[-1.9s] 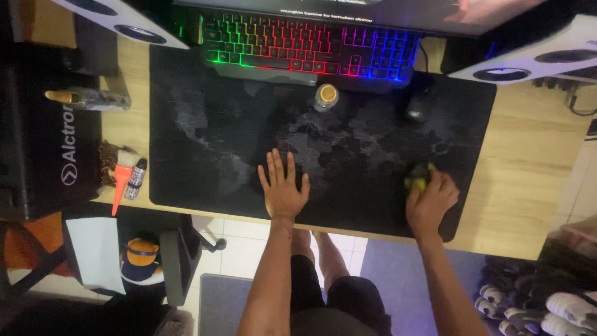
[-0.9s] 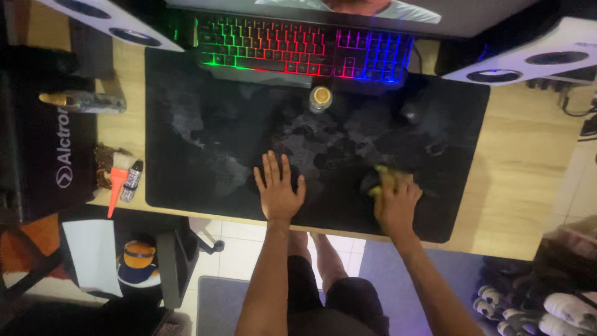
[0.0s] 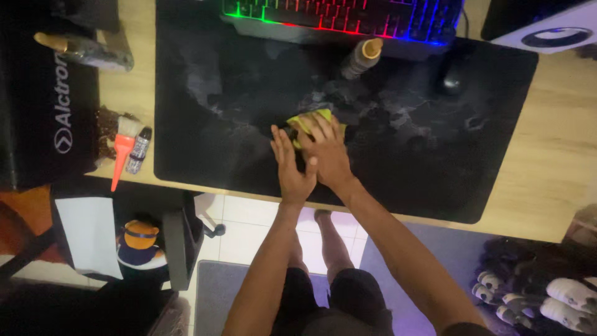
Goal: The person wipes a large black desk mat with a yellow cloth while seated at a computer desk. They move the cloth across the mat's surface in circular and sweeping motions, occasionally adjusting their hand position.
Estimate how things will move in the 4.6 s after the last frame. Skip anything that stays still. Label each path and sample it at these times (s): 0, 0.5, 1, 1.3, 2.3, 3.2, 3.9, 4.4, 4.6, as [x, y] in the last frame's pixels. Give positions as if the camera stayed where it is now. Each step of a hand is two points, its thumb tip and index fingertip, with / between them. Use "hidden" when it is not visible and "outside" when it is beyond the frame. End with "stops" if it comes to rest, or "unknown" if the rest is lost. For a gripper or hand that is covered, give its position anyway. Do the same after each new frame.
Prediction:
yellow and dark gray cleaning cloth: [315, 128] [360, 186] [469, 174] [423, 146] [488, 141] [445, 182] [531, 105] [482, 112] [491, 96]
left hand: [316, 158]/[281, 131] [320, 156]/[295, 130] stops
right hand: [303, 149]/[297, 124] [353, 207]/[342, 184] [458, 174]/[470, 157] [408, 157]/[422, 130] [481, 149]/[503, 124] [431, 197]/[437, 170] [517, 114]/[553, 92] [479, 124]/[498, 100] [475, 111]/[497, 85]

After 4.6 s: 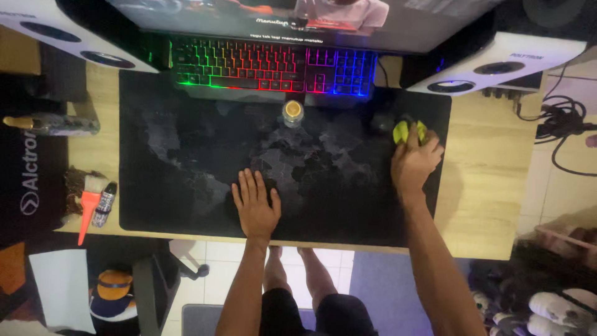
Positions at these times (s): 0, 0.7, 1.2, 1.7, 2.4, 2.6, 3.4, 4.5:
yellow and dark gray cleaning cloth: [410, 133] [440, 114] [450, 166] [470, 226] [428, 145] [451, 118] [528, 169] [490, 124]
left hand: [271, 191]/[255, 173] [274, 189]/[257, 171] [276, 190]/[256, 170] [362, 199]/[356, 173] [368, 200]/[362, 174] [368, 202]/[360, 176] stops
right hand: [402, 145]/[412, 124] [433, 123]/[451, 108] [439, 172]/[459, 156] [461, 232]/[480, 220] [426, 155]/[429, 135] [440, 127]/[448, 108] [514, 176]/[542, 165] [478, 133]/[503, 113]

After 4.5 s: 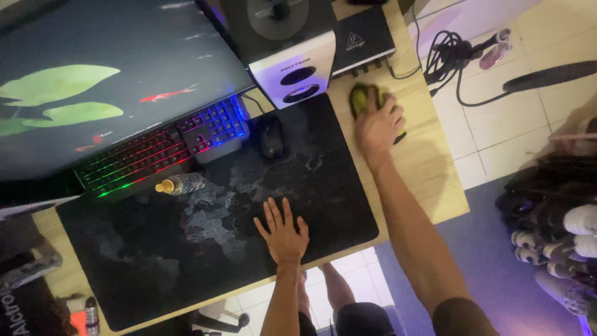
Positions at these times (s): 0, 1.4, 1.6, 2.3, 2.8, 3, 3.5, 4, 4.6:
yellow and dark gray cleaning cloth: [368, 102] [424, 203] [385, 204] [339, 103] [374, 89] [376, 92] [449, 202] [420, 129] [411, 89]
right hand: [363, 113]/[371, 87] [418, 214]/[435, 191] [377, 211]/[394, 195] [333, 107]/[337, 84] [368, 92]/[381, 69] [371, 98]/[383, 76] [444, 205]/[463, 193] [415, 135]/[430, 115] [406, 95]/[417, 71]

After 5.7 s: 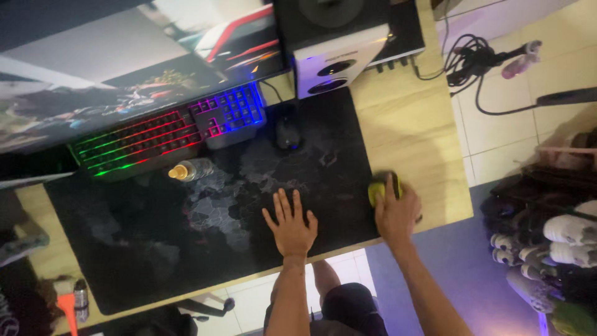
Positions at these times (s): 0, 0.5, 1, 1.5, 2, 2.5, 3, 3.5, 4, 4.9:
yellow and dark gray cleaning cloth: [384, 191] [358, 105] [416, 201] [397, 271] [322, 303] outside outside outside [126, 290] [118, 258]
left hand: [308, 212]/[294, 191] [307, 214]/[292, 193] [307, 214]/[293, 195] [312, 221]/[296, 199] [335, 296]/[334, 268] [291, 323]/[292, 289] outside/[221, 318] outside/[160, 316] [123, 307]/[121, 271] [137, 255]/[113, 244]
right hand: [378, 195]/[390, 175] [350, 110]/[363, 86] [408, 205]/[426, 189] [397, 266]/[389, 260] [341, 298]/[319, 287] outside outside outside [259, 235]/[274, 222] [333, 208]/[359, 201]

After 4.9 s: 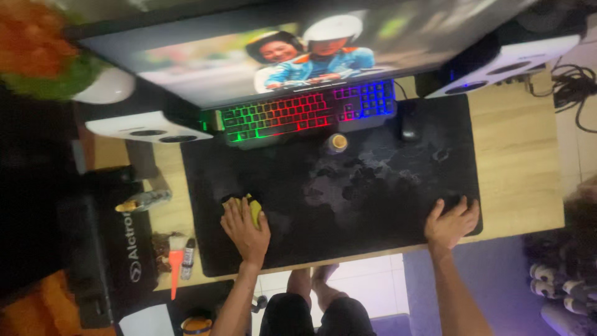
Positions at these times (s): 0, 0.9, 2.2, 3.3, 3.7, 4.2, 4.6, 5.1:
yellow and dark gray cleaning cloth: [245, 211] [395, 205] [325, 213] [253, 224] [335, 211] [406, 195] [378, 181] [274, 189]
left hand: [261, 212]/[243, 198] [418, 215]/[410, 192] [342, 220]/[331, 204] [272, 221]/[250, 213] [357, 218]/[338, 201] [428, 207]/[418, 185] [395, 200]/[387, 178] [289, 197]/[275, 179]

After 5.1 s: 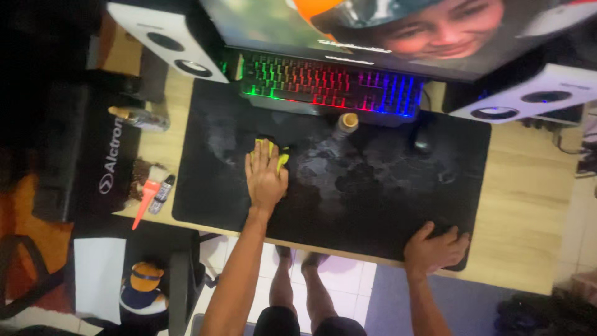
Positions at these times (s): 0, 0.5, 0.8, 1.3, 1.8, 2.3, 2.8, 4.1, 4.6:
yellow and dark gray cleaning cloth: [270, 155] [230, 142] [256, 136] [301, 136] [259, 128] [205, 114] [296, 142] [311, 137] [321, 135]
left hand: [282, 167]/[275, 146] [243, 147]/[235, 127] [268, 146]/[266, 125] [313, 150]/[312, 127] [274, 141]/[271, 122] [217, 120]/[207, 101] [309, 156]/[309, 140] [325, 153]/[321, 131] [334, 151]/[330, 131]
right hand: [431, 222]/[458, 228] [432, 225]/[457, 232] [432, 226]/[457, 231] [432, 227]/[457, 233] [434, 229]/[458, 236] [433, 229]/[457, 236] [433, 227]/[457, 234] [432, 228]/[458, 235] [374, 174]/[413, 152]

